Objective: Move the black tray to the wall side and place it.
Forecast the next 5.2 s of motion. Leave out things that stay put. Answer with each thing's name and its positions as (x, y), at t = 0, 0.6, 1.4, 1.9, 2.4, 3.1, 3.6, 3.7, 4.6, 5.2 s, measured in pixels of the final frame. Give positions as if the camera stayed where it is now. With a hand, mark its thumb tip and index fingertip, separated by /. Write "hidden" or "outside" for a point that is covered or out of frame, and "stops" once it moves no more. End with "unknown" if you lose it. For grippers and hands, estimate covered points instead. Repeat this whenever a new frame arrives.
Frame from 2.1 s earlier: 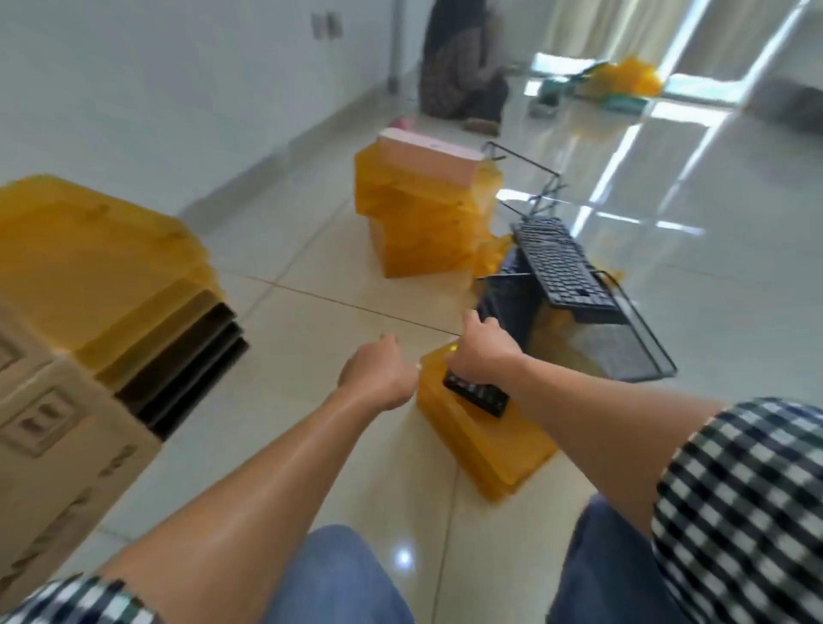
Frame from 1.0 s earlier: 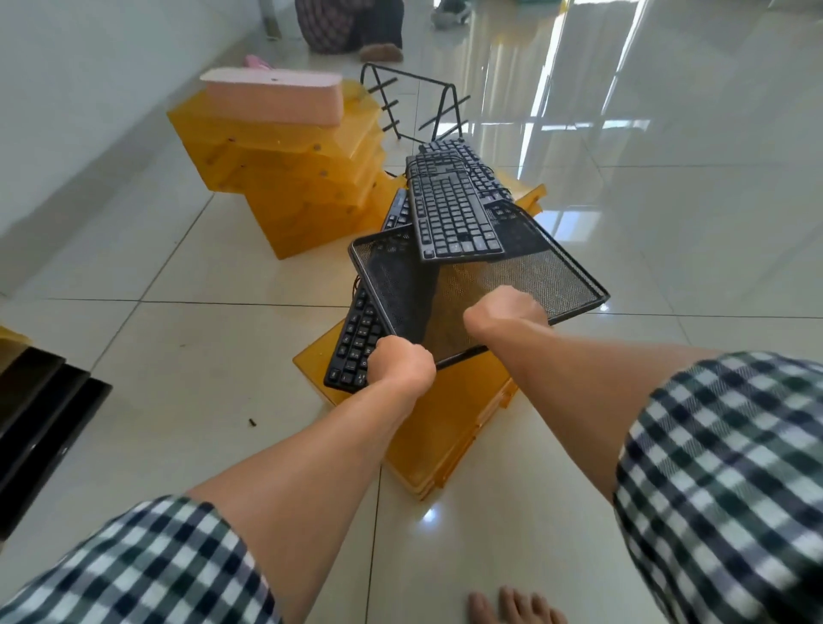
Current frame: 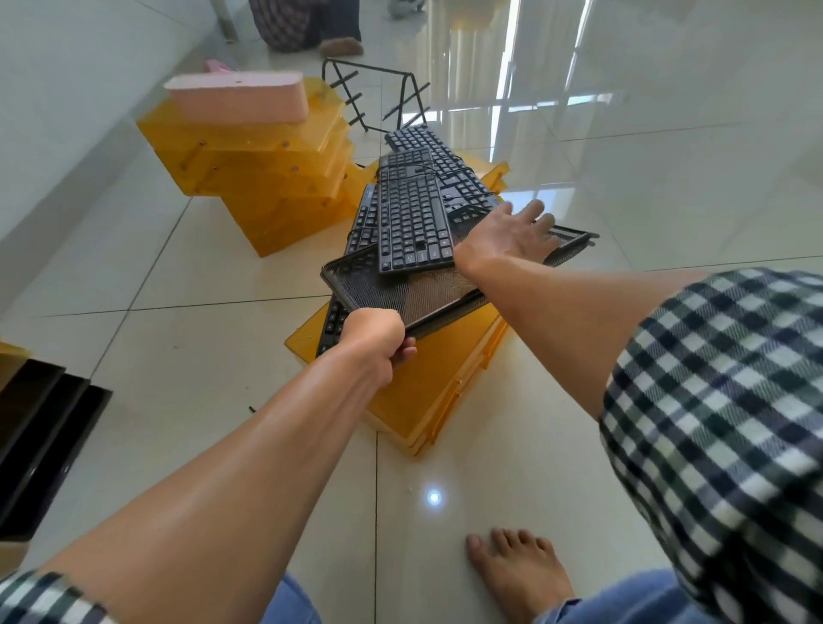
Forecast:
black mesh tray: (444, 273) (453, 316) (265, 318) (170, 332) (226, 316) (170, 360) (86, 286) (2, 255) hidden hidden
left hand: (380, 329)/(380, 324) (364, 350)/(381, 355) (34, 352)/(49, 363) outside (10, 265)/(15, 284) (10, 450)/(11, 434) unknown
right hand: (472, 252)/(507, 221) (503, 501)/(505, 474) (309, 316)/(349, 285) (252, 273)/(286, 272) (300, 265)/(317, 282) (248, 318)/(259, 329) outside outside unknown

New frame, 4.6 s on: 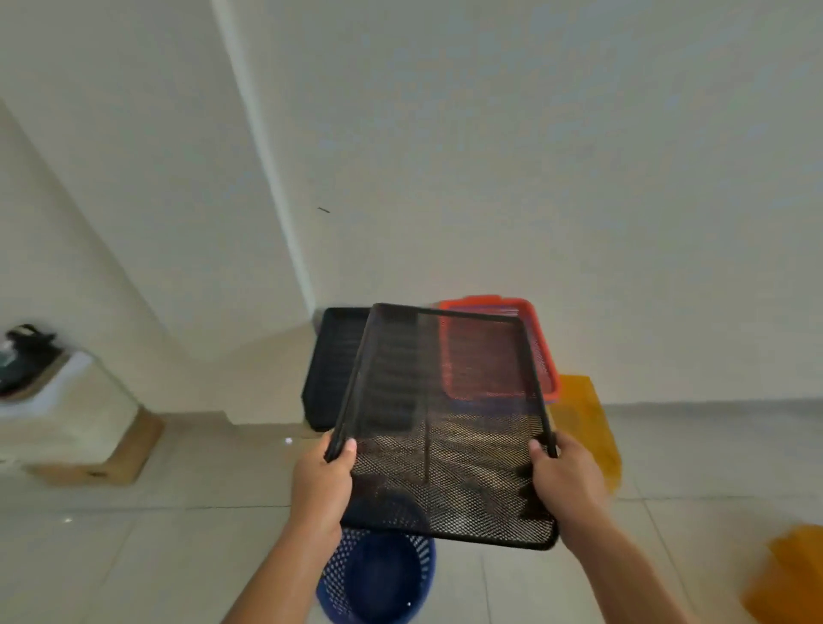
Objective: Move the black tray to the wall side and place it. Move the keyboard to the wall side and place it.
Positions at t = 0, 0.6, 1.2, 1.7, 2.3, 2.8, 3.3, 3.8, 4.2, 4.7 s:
black mesh tray: (444, 422) (390, 418) (381, 423) (376, 436) (372, 419) (382, 382) (362, 376) (362, 376) (362, 376) hidden
left hand: (349, 440)/(359, 433) (272, 397)/(280, 394) (303, 367)/(306, 371) (313, 385)/(308, 389) (336, 391)/(328, 405) (347, 401)/(324, 393) (474, 510)/(466, 466) outside outside outside/(747, 596)
right hand: (532, 440)/(528, 444) (413, 386)/(415, 388) (419, 358)/(426, 362) (419, 373)/(424, 379) (407, 378)/(420, 364) (394, 436)/(414, 415) (538, 583)/(589, 594) outside outside outside

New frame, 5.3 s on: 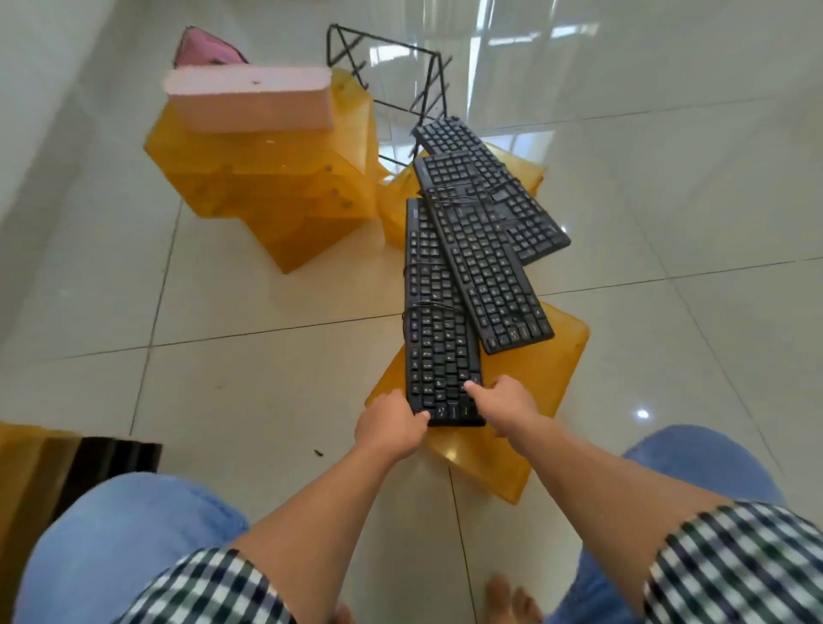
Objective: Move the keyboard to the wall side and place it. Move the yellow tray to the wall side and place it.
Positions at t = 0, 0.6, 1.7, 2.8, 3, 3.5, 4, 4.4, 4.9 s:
black keyboard: (482, 255) (484, 257) (454, 275) (427, 260) (435, 245) (552, 228) (668, 323) (671, 358) (654, 354)
black keyboard: (437, 322) (446, 325) (422, 373) (437, 371) (432, 360) (499, 313) (610, 346) (605, 409) (695, 331)
left hand: (424, 410)/(409, 406) (425, 378)/(416, 399) (437, 324)/(415, 346) (411, 325)/(400, 341) (412, 310)/(400, 324) (445, 294)/(426, 291) (481, 359)/(448, 313) (473, 347)/(435, 312) (400, 360)/(393, 367)
right hand: (468, 384)/(487, 391) (538, 304)/(559, 307) (469, 315)/(471, 347) (439, 293)/(439, 317) (443, 280)/(441, 304) (547, 256)/(537, 282) (660, 327)/(646, 347) (657, 369)/(650, 399) (643, 323)/(662, 335)

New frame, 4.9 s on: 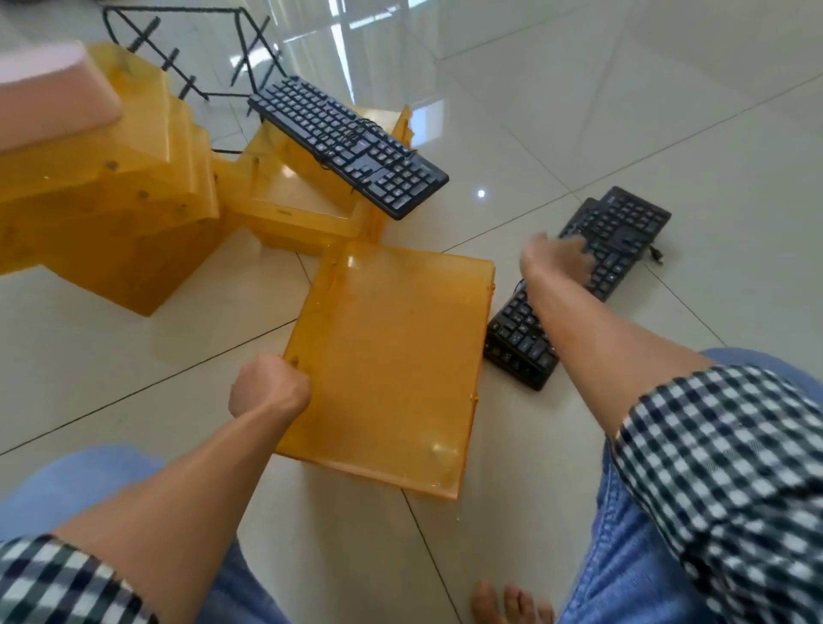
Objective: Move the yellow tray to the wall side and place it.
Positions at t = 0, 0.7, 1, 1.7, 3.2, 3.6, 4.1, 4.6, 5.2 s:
stack of yellow trays: (388, 364) (354, 377) (285, 378) (245, 412) outside outside outside outside outside
left hand: (289, 372)/(284, 383) (226, 418)/(227, 428) (175, 387)/(125, 382) (129, 496)/(94, 529) outside unknown
right hand: (548, 240)/(573, 247) (399, 288)/(436, 266) (365, 342)/(405, 324) (228, 305)/(246, 306) outside/(5, 295) outside unknown

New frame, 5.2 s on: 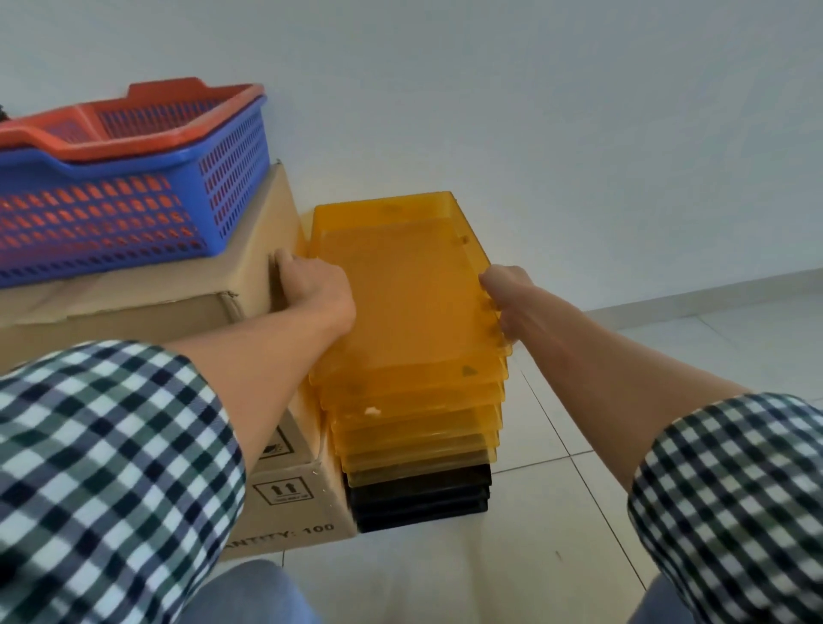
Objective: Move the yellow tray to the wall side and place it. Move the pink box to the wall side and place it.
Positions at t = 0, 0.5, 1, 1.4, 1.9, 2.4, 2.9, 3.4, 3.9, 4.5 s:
left hand: (316, 297)/(314, 306) (315, 310)/(308, 321) (325, 313)/(313, 259) (448, 270)/(452, 242) (775, 435)/(772, 411) outside outside outside outside outside
right hand: (481, 275)/(485, 283) (482, 285)/(486, 293) (486, 262)/(495, 298) (542, 276)/(561, 298) outside outside outside outside outside outside

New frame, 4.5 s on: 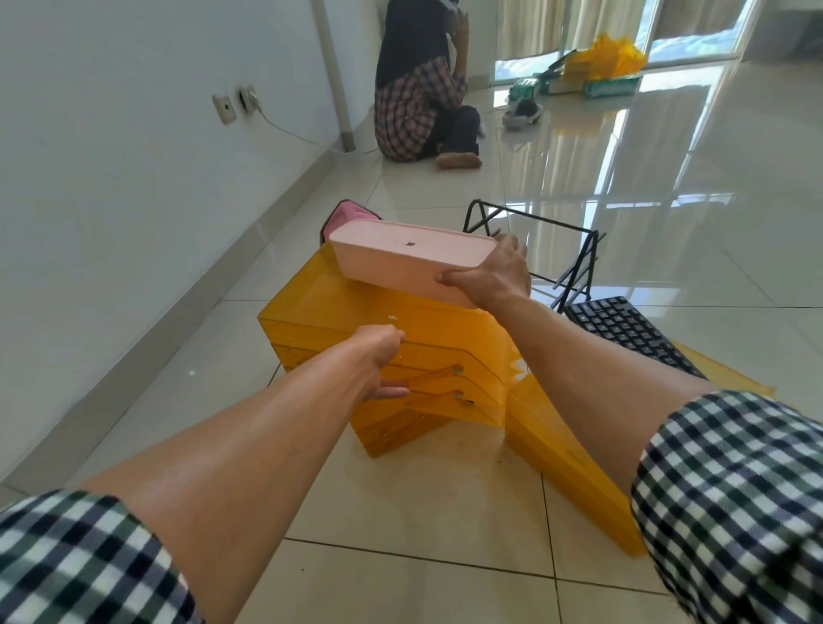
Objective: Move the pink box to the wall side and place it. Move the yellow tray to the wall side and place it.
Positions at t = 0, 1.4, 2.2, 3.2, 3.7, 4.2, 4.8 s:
pink box: (414, 261) (432, 530) (506, 547) stops
stack of yellow trays: (392, 328) (392, 328) (392, 328) (390, 336) (389, 340) (390, 333) (339, 325)
left hand: (398, 337)/(382, 337) (375, 530)/(355, 535) (445, 340)/(418, 350) unknown
right hand: (437, 273)/(492, 239) (437, 592)/(442, 505) outside/(519, 587) (444, 394)/(455, 394) (480, 308)/(486, 317) (489, 281)/(505, 285) (456, 257)/(469, 280)

